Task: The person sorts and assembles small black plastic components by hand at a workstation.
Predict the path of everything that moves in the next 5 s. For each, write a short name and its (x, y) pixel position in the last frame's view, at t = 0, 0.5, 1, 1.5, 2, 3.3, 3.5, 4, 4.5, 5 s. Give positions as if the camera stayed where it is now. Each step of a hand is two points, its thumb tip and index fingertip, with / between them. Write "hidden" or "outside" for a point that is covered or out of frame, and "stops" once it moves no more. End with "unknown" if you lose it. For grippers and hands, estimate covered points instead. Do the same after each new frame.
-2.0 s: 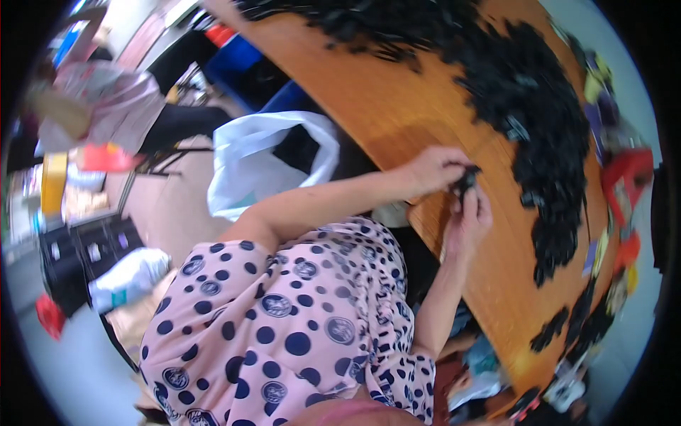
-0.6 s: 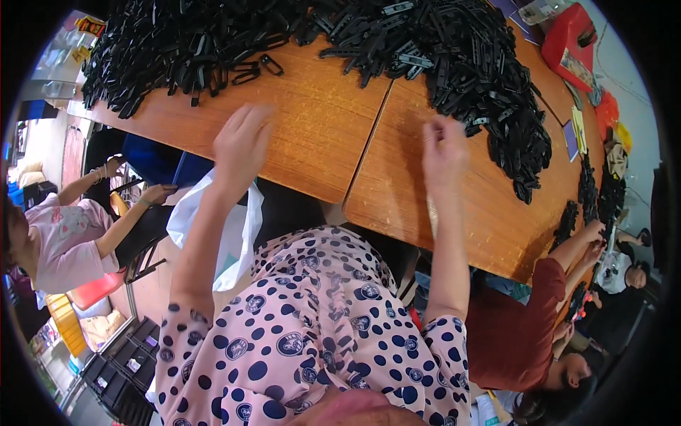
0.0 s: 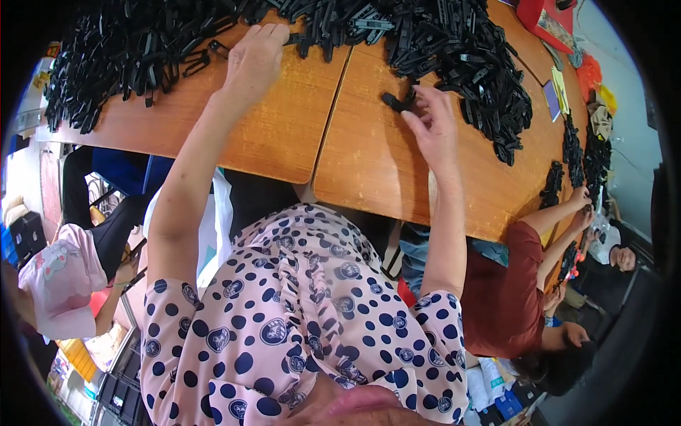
black plastic clip: (292, 39) (315, 119) (308, 129) (288, 120) (317, 118) (313, 106) (309, 105) (272, 58) (283, 56) (334, 120)
black plastic lever piece: (395, 102) (401, 106) (316, 133) (302, 129) hidden hidden hidden hidden hidden hidden
black plastic lever piece: hidden hidden (403, 101) (403, 101) (403, 101) (327, 100) (332, 102) hidden hidden hidden
black plastic clip: hidden hidden hidden hidden hidden (316, 49) (316, 49) (316, 49) (307, 47) (356, 97)
black plastic lever piece: hidden hidden hidden hidden hidden hidden hidden hidden (436, 79) (378, 119)
left hand: (280, 47)/(281, 39) (311, 104)/(321, 102) (296, 113)/(314, 120) (287, 124)/(293, 105) (322, 96)/(327, 102) (337, 108)/(336, 92) (334, 106)/(336, 90) (290, 52)/(290, 43) (287, 53)/(298, 45) (353, 104)/(351, 80)
right hand: (408, 112)/(415, 91) (397, 111)/(396, 100) (318, 135)/(305, 124) (301, 143)/(312, 115) (350, 146)/(358, 134) (342, 112)/(343, 107) (336, 120)/(348, 103) (438, 79)/(439, 59) (429, 84)/(431, 70) (387, 117)/(377, 99)

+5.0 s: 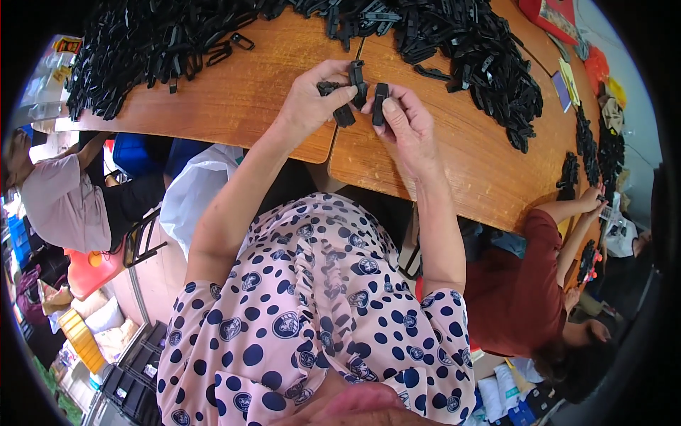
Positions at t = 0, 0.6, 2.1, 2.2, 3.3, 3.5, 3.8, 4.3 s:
black plastic clip: (358, 83) (366, 105) hidden hidden hidden hidden hidden hidden
black plastic lever piece: (380, 103) (371, 119) hidden hidden hidden hidden hidden hidden
black plastic clip: hidden hidden hidden hidden (368, 100) (399, 98) (425, 110) (394, 108)
left hand: (355, 90)/(354, 70) (356, 110)/(358, 94) (197, 167)/(193, 155) (208, 149)/(206, 137) (374, 85)/(380, 92) (406, 91)/(407, 88) (420, 102)/(423, 88) (390, 103)/(396, 89)
right hand: (388, 100)/(378, 85) (377, 109)/(368, 104) (438, 85)/(446, 74) (439, 88)/(447, 77) (468, 101)/(476, 96) (450, 115)/(446, 113) (438, 125)/(439, 113) (400, 114)/(405, 103)

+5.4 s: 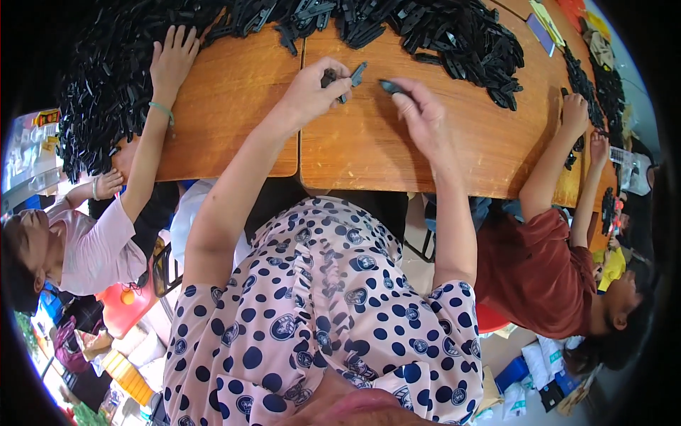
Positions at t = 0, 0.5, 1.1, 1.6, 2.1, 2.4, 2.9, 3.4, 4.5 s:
black plastic clip: (331, 81) (319, 119) (305, 99) (243, 98) (198, 102) stops
black plastic clip: (394, 88) (350, 99) (324, 95) (275, 90) (231, 90) stops
black plastic clip: (287, 39) (287, 39) (287, 39) (287, 39) (275, 69) (289, 82) (285, 89) hidden hidden
black plastic lever piece: hidden hidden hidden (423, 59) (344, 80) (302, 82) hidden hidden hidden
left hand: (348, 81)/(347, 79) (338, 91)/(348, 95) (329, 95)/(330, 87) (266, 71)/(252, 57) (283, 73)/(273, 58) (295, 90)/(290, 67) (301, 89)/(299, 74) (258, 75)/(259, 62) (272, 63)/(279, 59)
right hand: (395, 97)/(394, 82) (355, 113)/(357, 100) (333, 114)/(342, 107) (431, 65)/(432, 51) (353, 82)/(343, 75) (310, 85)/(302, 84) (304, 101)/(311, 95) (408, 58)/(407, 46) (362, 72)/(372, 62)

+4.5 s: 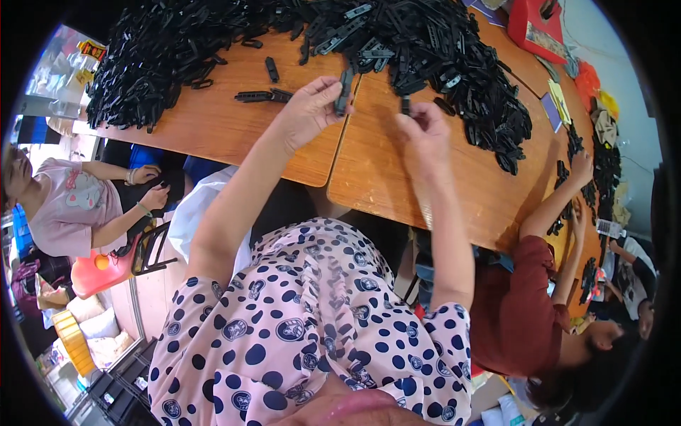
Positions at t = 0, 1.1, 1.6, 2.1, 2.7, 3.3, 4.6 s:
black plastic clip: (344, 92) (354, 108) (355, 111) (296, 60) hidden hidden hidden
black plastic lever piece: (445, 105) (445, 105) (445, 105) (445, 105) (442, 102) (441, 134) (340, 119)
left hand: (337, 85)/(342, 84) (345, 103)/(352, 95) (348, 104)/(354, 97) (306, 49)/(304, 47) (293, 38)/(296, 27) (295, 51)/(290, 42) (350, 127)/(348, 112)
right hand: (403, 116)/(413, 111) (357, 126)/(375, 108) (349, 124)/(359, 123) (434, 127)/(442, 118) (442, 111)/(443, 109) (420, 133)/(432, 116) (353, 135)/(359, 122)

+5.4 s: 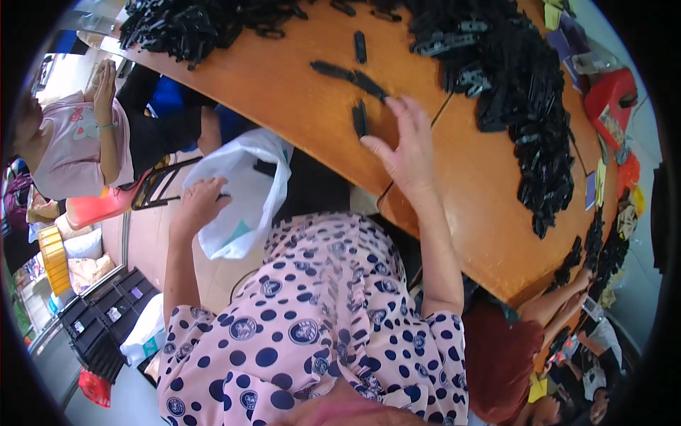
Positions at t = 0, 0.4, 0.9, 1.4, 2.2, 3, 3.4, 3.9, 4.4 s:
black plastic clip: (370, 85) (343, 64) (219, 198) hidden hidden hidden hidden hidden hidden
black plastic clip: (360, 119) (367, 93) (243, 183) hidden hidden hidden hidden hidden hidden
black plastic clip: (361, 46) (361, 46) (361, 46) (363, 52) (411, 145) (410, 146) (415, 153) (426, 164) (414, 160)
black plastic lever piece: hidden hidden hidden hidden hidden (458, 168) (457, 165) (430, 162) hidden
left hand: (226, 197)/(223, 184) (334, 73)/(341, 53) (217, 185)/(218, 172) (341, 45)/(368, 36) (407, 145)/(408, 139) (404, 137)/(416, 133) (409, 148)/(421, 140) (420, 161)/(430, 153) (410, 153)/(418, 153)
right hand: (370, 137)/(393, 101) (371, 121)/(368, 103) (258, 195)/(249, 176) (497, 161)/(502, 152) (534, 177)/(549, 179) (455, 174)/(464, 167) (452, 176)/(460, 173) (431, 188)/(435, 175) (410, 196)/(426, 177)

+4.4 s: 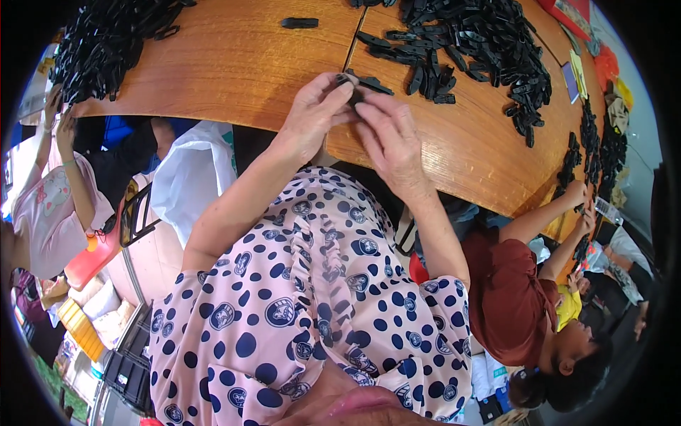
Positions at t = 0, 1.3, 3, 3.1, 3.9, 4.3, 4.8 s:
black plastic clip: (349, 89) (347, 75) outside outside (305, 82) (287, 64) (264, 94)
black plastic clip: hidden hidden hidden hidden (347, 29) (322, 46) (296, 71)
left hand: (345, 85)/(357, 83) (359, 77)/(354, 66) outside outside (326, 46)/(322, 27) (318, 65)/(309, 41) (298, 84)/(290, 62)
right hand: (362, 131)/(370, 103) (380, 80)/(391, 71) (416, 72)/(413, 62) (415, 72)/(413, 61) (362, 45)/(356, 40) (331, 61)/(326, 50) (315, 77)/(312, 69)

